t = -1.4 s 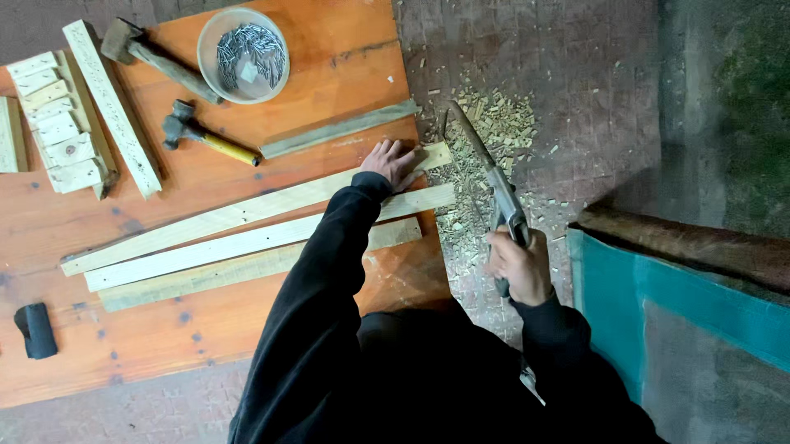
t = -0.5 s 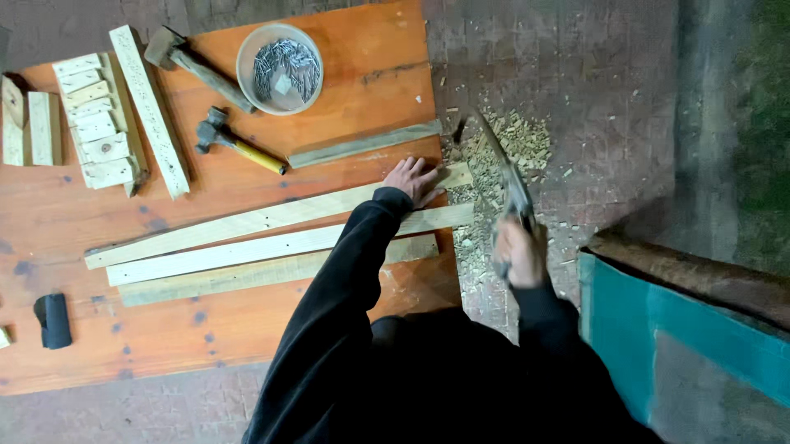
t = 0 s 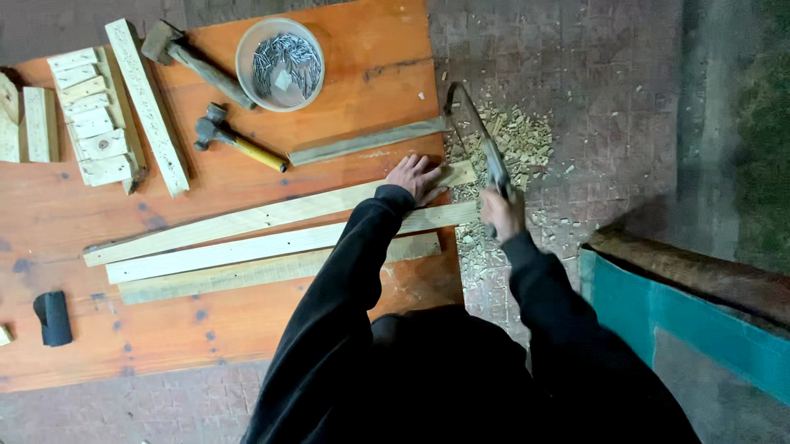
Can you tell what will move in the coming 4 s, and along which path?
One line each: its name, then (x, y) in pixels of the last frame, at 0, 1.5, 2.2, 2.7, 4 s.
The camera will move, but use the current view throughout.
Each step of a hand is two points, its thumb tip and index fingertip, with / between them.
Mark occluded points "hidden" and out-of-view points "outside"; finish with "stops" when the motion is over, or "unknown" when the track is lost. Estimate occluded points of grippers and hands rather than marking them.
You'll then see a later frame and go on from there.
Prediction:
hacksaw with grey handle: (489, 150) (507, 179) (481, 139) (500, 141) (537, 214)
right hand: (484, 188)/(488, 206) (496, 221)/(503, 239) (477, 176)/(479, 187) (493, 163)/(503, 181) (523, 260)/(535, 288)

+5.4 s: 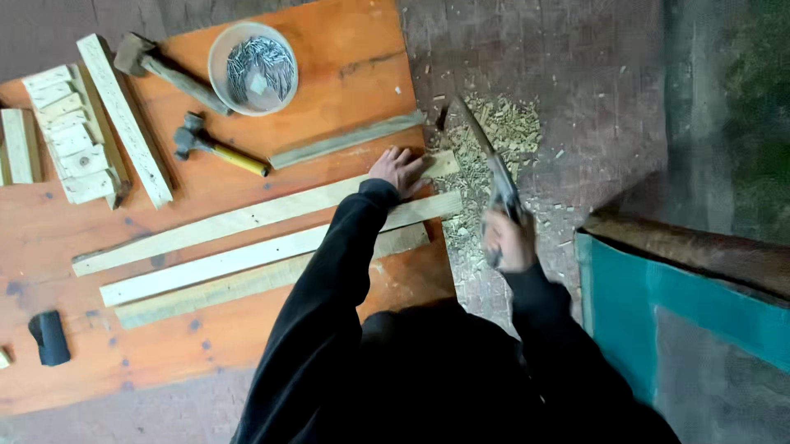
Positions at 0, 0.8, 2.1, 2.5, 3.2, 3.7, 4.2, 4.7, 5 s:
hacksaw with grey handle: (495, 169) (482, 151) (505, 183) (466, 122) (511, 196) (466, 121) (467, 125) (473, 139) (485, 156)
right hand: (483, 205)/(496, 230) (470, 182)/(482, 206) (496, 225)/(508, 252) (461, 157)/(464, 176) (505, 243)/(518, 267) (461, 144)/(470, 160) (458, 160)/(463, 175) (466, 170)/(472, 186) (477, 193)/(482, 221)

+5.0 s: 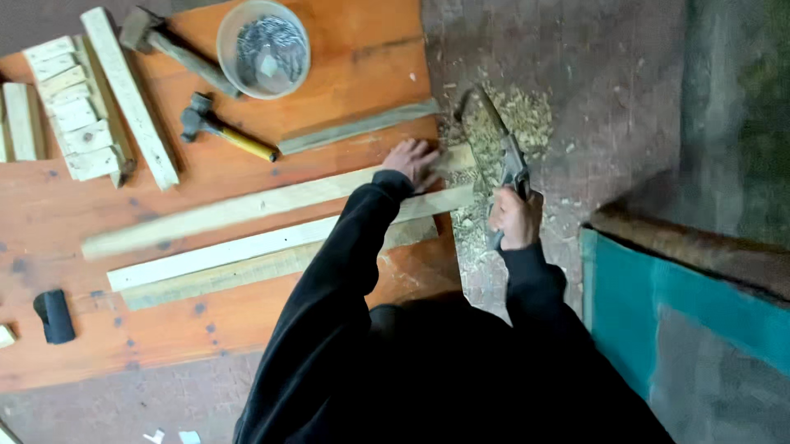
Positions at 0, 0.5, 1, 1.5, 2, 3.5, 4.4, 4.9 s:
hacksaw with grey handle: (506, 150) (534, 213) (494, 130) (499, 128) (539, 192) (491, 136) (529, 194) (492, 126)
right hand: (495, 188)/(500, 217) (524, 263)/(537, 298) (482, 163)/(488, 179) (485, 156)/(493, 173) (532, 241)/(544, 268) (482, 173)/(494, 189) (518, 239)/(534, 267) (483, 147)/(491, 164)

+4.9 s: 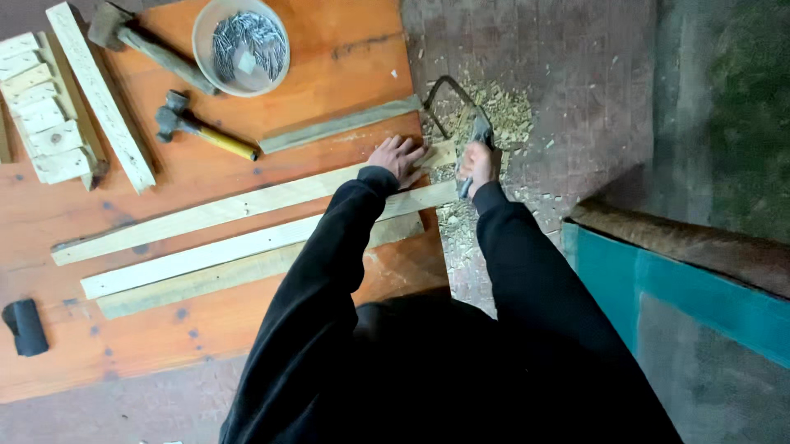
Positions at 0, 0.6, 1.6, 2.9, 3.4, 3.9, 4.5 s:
hacksaw with grey handle: (473, 123) (499, 163) (501, 155) (469, 137) (465, 135) (497, 191) (474, 141)
right hand: (465, 144)/(473, 162) (493, 199)/(503, 221) (501, 176)/(514, 195) (460, 171)/(467, 188) (455, 172)/(462, 191) (483, 234)/(494, 264) (466, 177)/(469, 194)

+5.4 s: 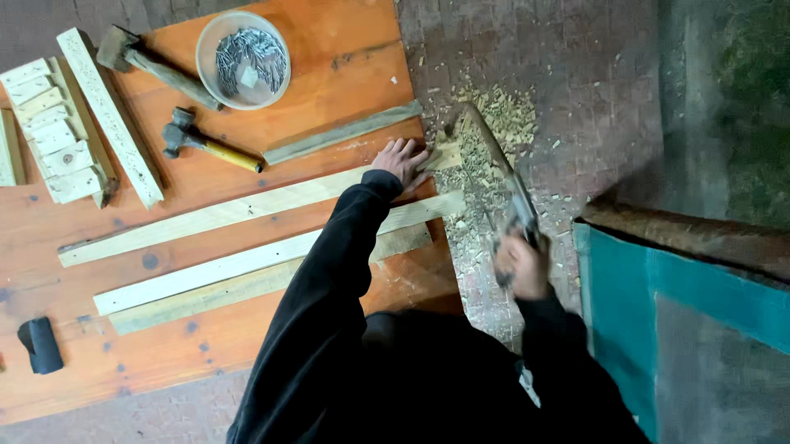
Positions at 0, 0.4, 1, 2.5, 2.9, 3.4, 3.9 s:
hacksaw with grey handle: (510, 185) (478, 125) (504, 170) (541, 205) (516, 227) (519, 242) (518, 233)
long pale yellow wooden slat: (260, 205) (268, 220) (263, 206) (274, 212) (280, 217) (272, 211) (234, 210)
left hand: (427, 175)/(426, 154) (426, 174)/(423, 152) (429, 176)/(426, 158) (428, 181)/(432, 153) (412, 225)/(410, 202) (358, 189)/(362, 169) (322, 188)/(321, 172)
right hand: (504, 230)/(515, 254) (470, 159)/(481, 180) (501, 219)/(505, 242) (528, 240)/(538, 267) (513, 256)/(524, 272) (512, 268)/(521, 288) (511, 269)/(523, 296)

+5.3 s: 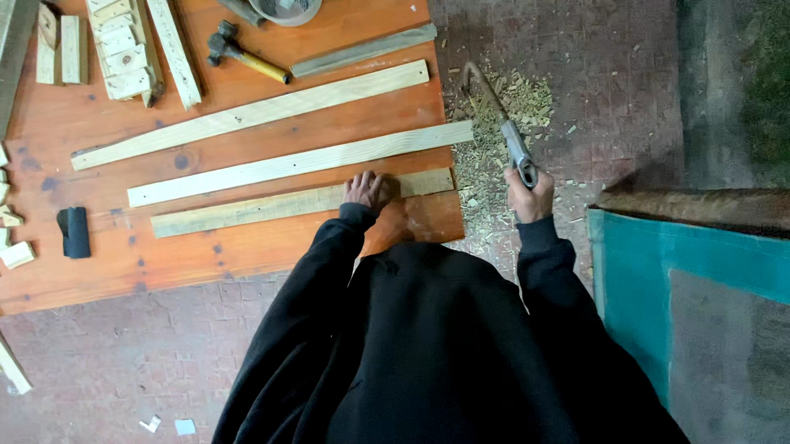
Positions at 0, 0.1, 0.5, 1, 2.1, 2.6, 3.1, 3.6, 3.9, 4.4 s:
hacksaw with grey handle: (507, 130) (508, 128) (519, 124) (512, 129) (492, 116) (480, 87) (476, 71) (489, 72) (494, 97) (477, 69)
left hand: (388, 202)/(382, 177) (392, 202)/(382, 175) (404, 155)/(390, 122) (396, 148)/(388, 123) (412, 95)/(404, 100) (415, 97)/(403, 99) (413, 91)/(404, 95) (407, 95)/(399, 99) (407, 98)/(399, 98) (412, 92)/(405, 99)
right hand: (510, 168)/(516, 191) (509, 170)/(515, 194) (513, 168)/(516, 195) (507, 170)/(510, 199) (489, 159)/(491, 188) (474, 130)/(477, 146) (475, 87)/(481, 101) (485, 110)/(492, 123) (493, 139)/(496, 162) (472, 92)/(476, 104)

